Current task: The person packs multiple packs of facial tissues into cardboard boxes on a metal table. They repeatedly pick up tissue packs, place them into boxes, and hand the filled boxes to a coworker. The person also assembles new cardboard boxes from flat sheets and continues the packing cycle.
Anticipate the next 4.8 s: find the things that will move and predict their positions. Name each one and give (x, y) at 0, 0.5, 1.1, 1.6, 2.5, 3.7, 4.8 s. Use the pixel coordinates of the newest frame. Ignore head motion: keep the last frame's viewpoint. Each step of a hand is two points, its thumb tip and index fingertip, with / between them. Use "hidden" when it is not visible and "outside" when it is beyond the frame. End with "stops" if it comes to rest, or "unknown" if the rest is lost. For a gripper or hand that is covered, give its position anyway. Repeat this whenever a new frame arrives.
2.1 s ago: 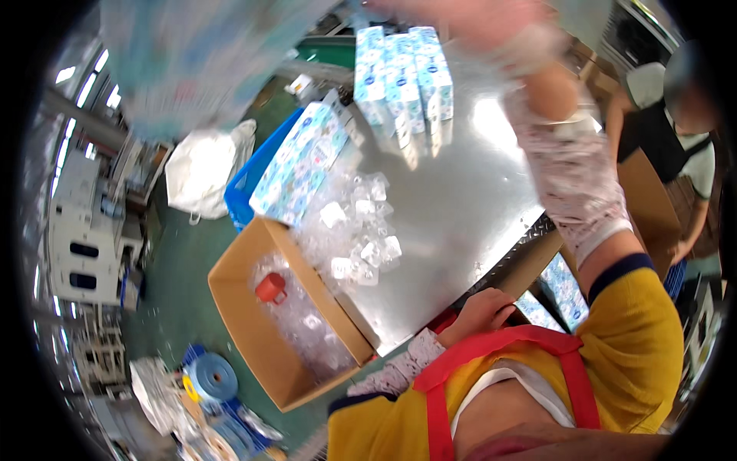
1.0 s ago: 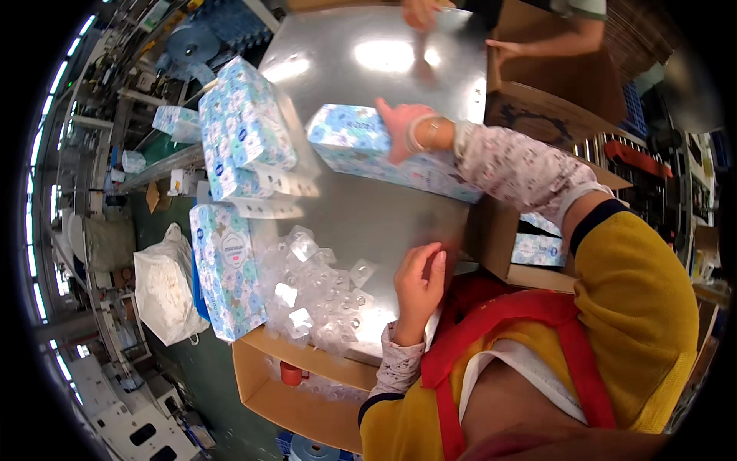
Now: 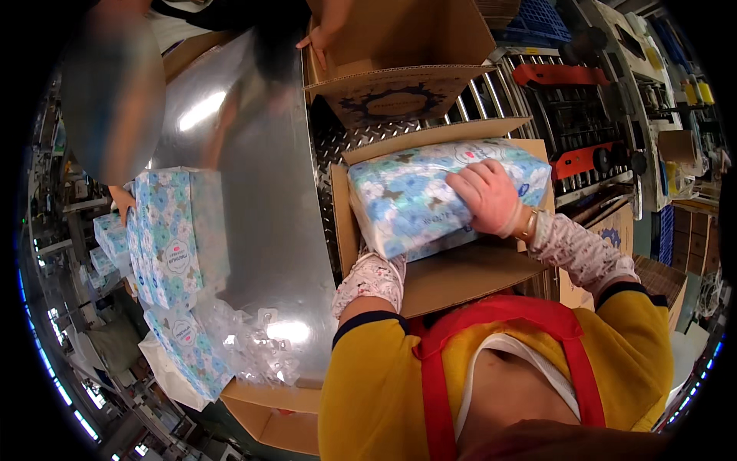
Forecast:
blue floral tissue pack: (443, 196) (413, 197) (410, 232) (410, 232) (410, 232) hidden hidden
pair of blue floral tissue packs: hidden hidden hidden hidden (105, 292) (117, 297) (153, 346)
blue floral tissue pack: hidden hidden hidden hidden hidden (82, 292) (120, 233)
clear plastic hooks: hidden hidden hidden (272, 307) (402, 279) hidden hidden
left hand: (411, 208)/(410, 194) (408, 212)/(385, 190) (443, 183)/(426, 148) (282, 303)/(271, 301) (415, 287)/(406, 266) (193, 275)/(178, 266) (240, 311)/(229, 303)
right hand: (469, 207)/(450, 178) (387, 186)/(382, 176) (451, 227)/(448, 191) (429, 213)/(429, 195) (473, 222)/(472, 209) (183, 204)/(196, 186) (158, 207)/(140, 180)

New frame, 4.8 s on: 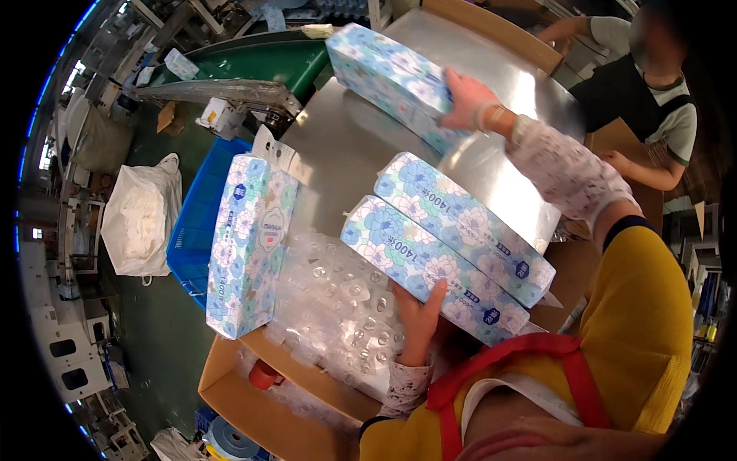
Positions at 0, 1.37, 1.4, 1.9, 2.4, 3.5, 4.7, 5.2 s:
cardboard box: (567, 277) (567, 277) (567, 277) (567, 277) (567, 277) (594, 317) (657, 351) (657, 351)
pair of blue floral tissue packs: (449, 248) (634, 373) (633, 372) (618, 343) (609, 335) hidden hidden hidden
blue floral tissue pack: (397, 83) (603, 307) (602, 308) (596, 290) (584, 287) hidden hidden hidden
cardboard box: hidden hidden hidden (596, 410) (596, 410) (596, 410) (595, 414) (636, 445)
left hand: (439, 284)/(408, 264) (569, 357)/(573, 322) (566, 357)/(573, 320) (551, 348)/(575, 309) (544, 332)/(565, 300) (541, 285)/(530, 262) (535, 317)/(528, 315) (594, 375)/(609, 365)
right hand: (446, 122)/(450, 83) (584, 288)/(582, 266) (584, 290)/(584, 267) (596, 301)/(585, 303) (554, 342)/(554, 342) (593, 307)/(600, 302) (550, 385)/(561, 382) (594, 411)/(596, 408)

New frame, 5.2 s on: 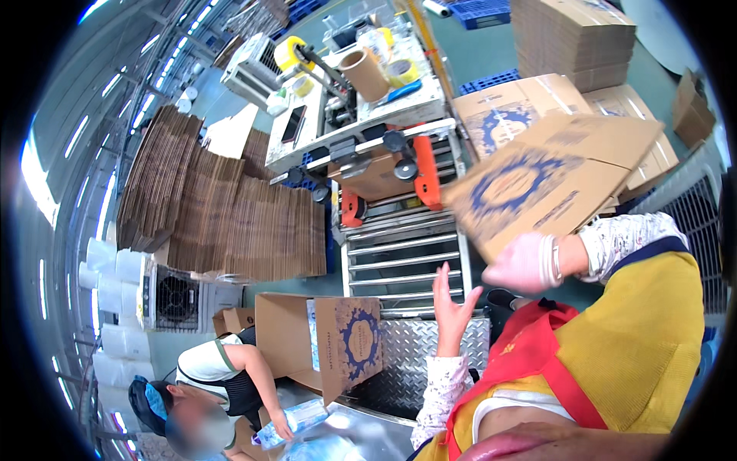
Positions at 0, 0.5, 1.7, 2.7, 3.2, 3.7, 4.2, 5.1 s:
cardboard box: (541, 179) (446, 368) (405, 412) (405, 372) (419, 352) (408, 387) (432, 373) (404, 347)
left hand: (471, 289)/(450, 269) (339, 426)/(328, 421) (365, 431)/(335, 432) (395, 392)/(375, 409) (402, 420)/(394, 420) (406, 409)/(376, 421) (400, 424)/(373, 426) (413, 423)/(414, 422)
right hand: (514, 276)/(509, 270) (472, 282)/(456, 265) (442, 323)/(444, 307) (376, 307)/(369, 307) (434, 245)/(444, 238) (399, 354)/(371, 331) (463, 295)/(461, 280) (438, 271)/(436, 266)

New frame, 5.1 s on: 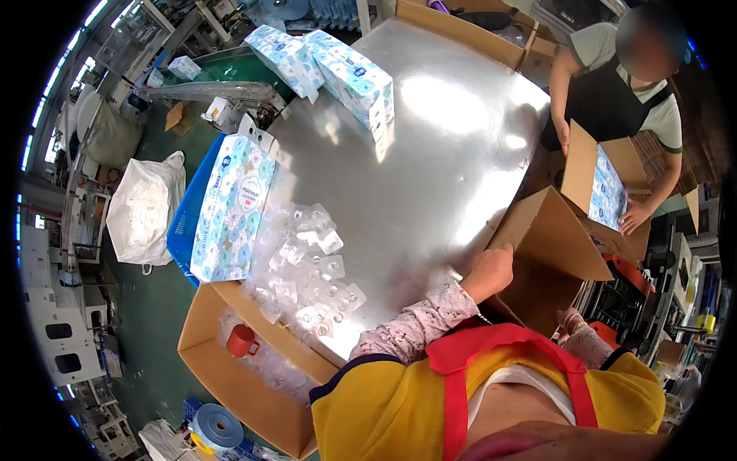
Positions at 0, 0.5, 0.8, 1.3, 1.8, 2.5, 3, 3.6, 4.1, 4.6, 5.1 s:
cardboard box: (544, 265) (533, 285) stops
blue floral tissue pack: (282, 60) (319, 70) (315, 66) (400, 194) (455, 197) (486, 297) (511, 304) stops
blue floral tissue pack: (349, 76) (349, 76) (351, 59) (426, 153) (509, 89) (601, 267) (493, 289) (531, 285) stops
blue floral tissue pack: (184, 68) (184, 68) (184, 68) (184, 68) (184, 68) (184, 68) (184, 68) (354, 69) (429, 142) (576, 162) (561, 271)
clear plastic hooks: hidden hidden hidden hidden hidden hidden hidden (326, 243) (293, 247) (503, 272) hidden
left hand: (511, 261)/(504, 257) (362, 111)/(340, 90) (346, 108)/(324, 88) (415, 218)/(435, 178) (492, 216)/(512, 188) (497, 310)/(516, 300) (414, 251)/(403, 232) (334, 261)/(336, 247) (287, 247)/(286, 239) (500, 255)/(506, 262) (509, 322)/(505, 307)
right hand: (557, 315)/(558, 313) (419, 128)/(418, 104) (373, 116)/(363, 112) (448, 180)/(442, 133) (564, 134)/(588, 91) (611, 320)/(632, 299) (491, 306)/(491, 291) (385, 98)/(396, 80) (468, 179)/(472, 149) (590, 148)/(590, 114) (529, 279)/(535, 252)

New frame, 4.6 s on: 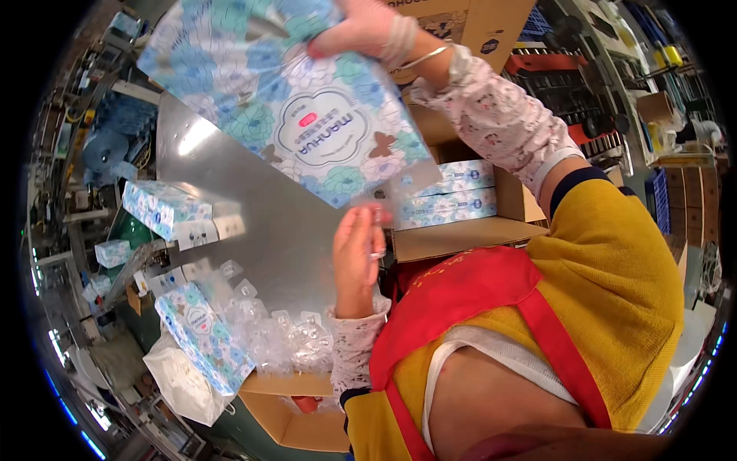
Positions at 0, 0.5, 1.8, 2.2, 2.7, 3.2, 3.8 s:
cardboard box: (466, 202) (466, 202) (459, 156) (463, 157) (459, 154) (455, 156) (436, 175)
blue floral tissue pack: (288, 98) (455, 146) (446, 149) (446, 149) (446, 149) (446, 149) hidden
left hand: (357, 210)/(372, 207) (449, 229)/(436, 218) (419, 290)/(412, 289) (437, 324)/(436, 326) (429, 325)/(425, 327) (433, 331)/(426, 331) (222, 267)/(209, 275)
right hand: (304, 55)/(290, 18) (447, 166)/(428, 140) (472, 216)/(459, 201) (470, 223)/(461, 206) (467, 226)/(454, 216) (475, 230)/(465, 218) (315, 229)/(300, 216)

